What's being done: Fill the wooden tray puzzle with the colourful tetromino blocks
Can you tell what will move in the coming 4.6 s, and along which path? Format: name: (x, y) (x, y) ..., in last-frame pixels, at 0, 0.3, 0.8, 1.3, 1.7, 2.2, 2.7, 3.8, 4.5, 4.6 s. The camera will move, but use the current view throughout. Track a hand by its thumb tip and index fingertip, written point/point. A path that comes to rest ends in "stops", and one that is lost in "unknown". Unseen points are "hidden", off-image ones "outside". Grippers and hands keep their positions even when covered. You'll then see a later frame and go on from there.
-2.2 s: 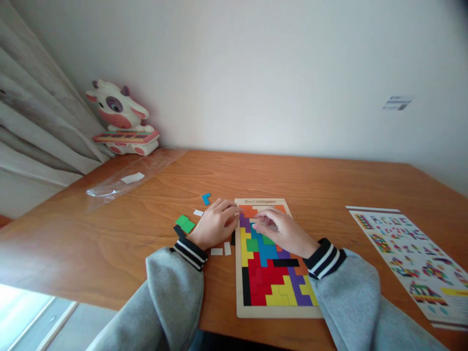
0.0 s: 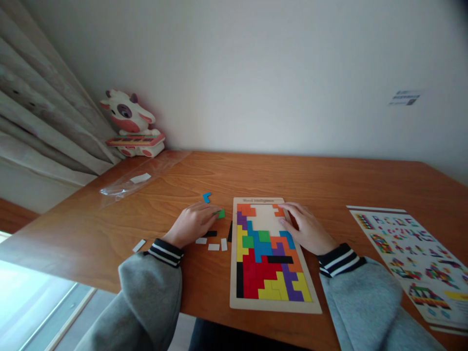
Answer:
green square block: (203, 223) (208, 223) (215, 224) (215, 224) (217, 222) (215, 220) (215, 218) (214, 220) (217, 237) (217, 237)
green square block: hidden hidden (191, 222) (200, 221) (207, 220) (205, 220) (205, 219) (203, 221) stops
black bar block: (210, 234) (210, 234) (210, 234) (212, 233) (215, 232) (213, 230) (212, 229) (211, 232) (209, 245) (209, 245)
black bar block: (181, 228) (181, 228) (181, 228) (191, 226) (199, 225) (198, 223) (198, 221) hidden hidden hidden
left hand: (218, 215)/(224, 213) (219, 220)/(227, 217) (178, 255)/(160, 223) (224, 238)/(217, 199) (217, 228)/(223, 213) (214, 223)/(219, 215) (216, 222)/(218, 211) (218, 227)/(219, 215) (220, 223)/(219, 221) (220, 228)/(222, 221)

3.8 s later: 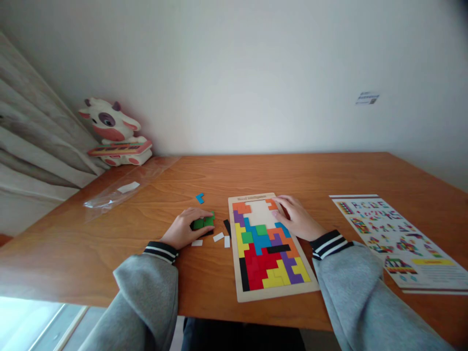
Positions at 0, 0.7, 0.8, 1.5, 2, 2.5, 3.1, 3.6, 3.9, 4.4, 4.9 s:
green square block: (211, 215) (211, 215) (211, 215) (211, 218) (230, 212) (267, 220) (270, 226) stops
green square block: (208, 221) (213, 238) (213, 238) (213, 239) (214, 234) (250, 210) (263, 210) (268, 215) (269, 215) (269, 217) (272, 218)
black bar block: (206, 233) (205, 243) stops
left hand: (213, 227)/(213, 216) (214, 224)/(213, 221) (215, 228)/(216, 221) (212, 243)/(217, 234) (212, 239)/(214, 237) (251, 207)/(251, 208) (263, 207)/(263, 208) (270, 217)/(271, 219) (271, 219)/(275, 219) (271, 221)/(274, 219) (269, 222)/(276, 213)
right hand: (275, 211)/(270, 200) (276, 210)/(271, 199) (276, 211)/(271, 199) (212, 224)/(215, 216) (233, 212)/(233, 208) (267, 217)/(265, 217) (270, 217)/(265, 218) (279, 201)/(276, 201) (277, 204)/(273, 205) (277, 206)/(273, 207) (272, 212)/(272, 205)

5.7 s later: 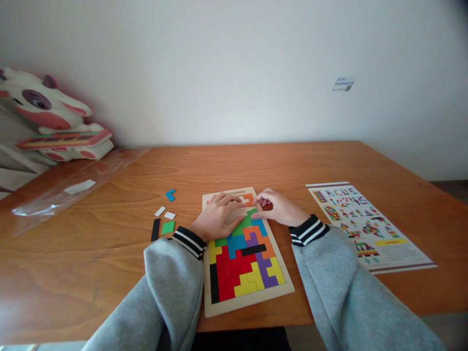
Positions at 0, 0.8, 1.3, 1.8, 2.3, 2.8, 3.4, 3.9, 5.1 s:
green square block: (168, 227) (168, 227) (168, 227) (168, 227) (169, 227) (173, 228) (230, 222) stops
left hand: (243, 218)/(248, 207) (238, 212)/(240, 204) (158, 234)/(161, 221) (160, 250)/(166, 235) (169, 245)/(175, 231) (169, 234)/(169, 218) (231, 227)/(232, 220) (214, 225)/(220, 219) (189, 232)/(205, 224)
right hand: (250, 216)/(253, 207) (252, 204)/(257, 208) (253, 202)/(256, 206) (243, 217)/(249, 203) (246, 210)/(249, 199) (246, 206)/(249, 198) (247, 205)/(249, 197) (248, 206)/(248, 198) (251, 205)/(245, 196)

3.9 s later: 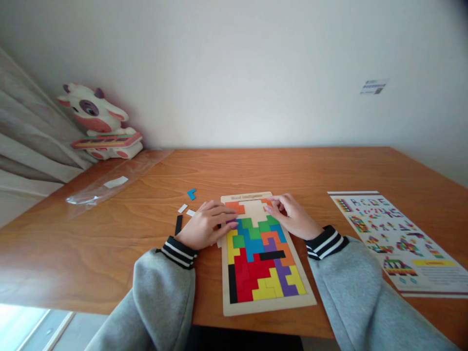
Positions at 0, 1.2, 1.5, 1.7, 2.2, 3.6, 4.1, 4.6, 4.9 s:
black bar block: hidden (218, 228) (210, 224) (207, 218) (230, 204) (251, 207) (247, 202) stops
left hand: (234, 224)/(239, 219) (210, 229)/(224, 223) (202, 224)/(210, 221) (199, 221)/(206, 216) (219, 210)/(225, 208) (241, 213)/(247, 211) (244, 215)/(250, 208) (246, 221)/(251, 209) (245, 220)/(249, 210)
right hand: (267, 209)/(266, 201) (269, 208)/(263, 199) (275, 202)/(270, 194) (277, 199)/(272, 191) (277, 199)/(272, 191) (262, 210)/(255, 206) (261, 203)/(252, 204) (268, 203)/(254, 199) (267, 206)/(253, 204)

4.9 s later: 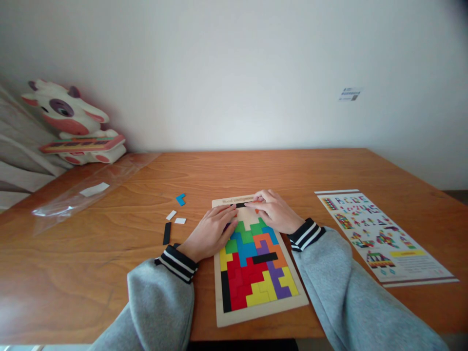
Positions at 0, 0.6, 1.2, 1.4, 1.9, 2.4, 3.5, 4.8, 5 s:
small white block: (180, 220) (180, 220) (180, 220) (180, 220) (185, 218) (241, 210) hidden hidden hidden
left hand: (237, 224)/(241, 214) (235, 223)/(235, 214) (179, 204)/(181, 200) (179, 213)/(180, 207) (191, 221)/(194, 213) (242, 215)/(234, 208) (238, 213)/(239, 208) (234, 215)/(234, 204) (234, 215)/(235, 205)
right hand: (259, 208)/(245, 207) (257, 204)/(251, 198) (259, 204)/(253, 199) (259, 204)/(253, 197) (261, 197)/(260, 190) (248, 216)/(241, 207) (252, 209)/(244, 204) (249, 201)/(248, 200) (243, 205)/(240, 201)

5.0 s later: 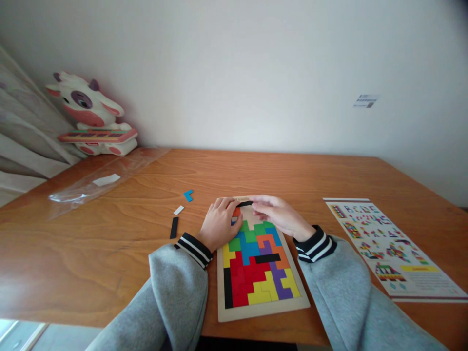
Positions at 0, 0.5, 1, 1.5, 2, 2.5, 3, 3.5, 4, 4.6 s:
black bar block: (246, 204) (254, 203) (254, 208) (250, 209) (258, 207) (257, 216) stops
left hand: (241, 215)/(242, 205) (235, 216)/(241, 204) (235, 217)/(246, 208) (244, 215)/(248, 211) (236, 210)/(240, 207) (242, 216)/(246, 214) (241, 216)/(244, 212) (241, 216)/(244, 213) (219, 201)/(224, 198) (198, 201)/(194, 192)
right hand: (251, 205)/(247, 201) (261, 203)/(258, 203) (261, 208)/(257, 207) (256, 210)/(252, 202) (264, 205)/(265, 203) (261, 210)/(264, 207) (261, 210)/(265, 205) (262, 208)/(266, 205) (262, 208)/(264, 204) (264, 205)/(266, 201)

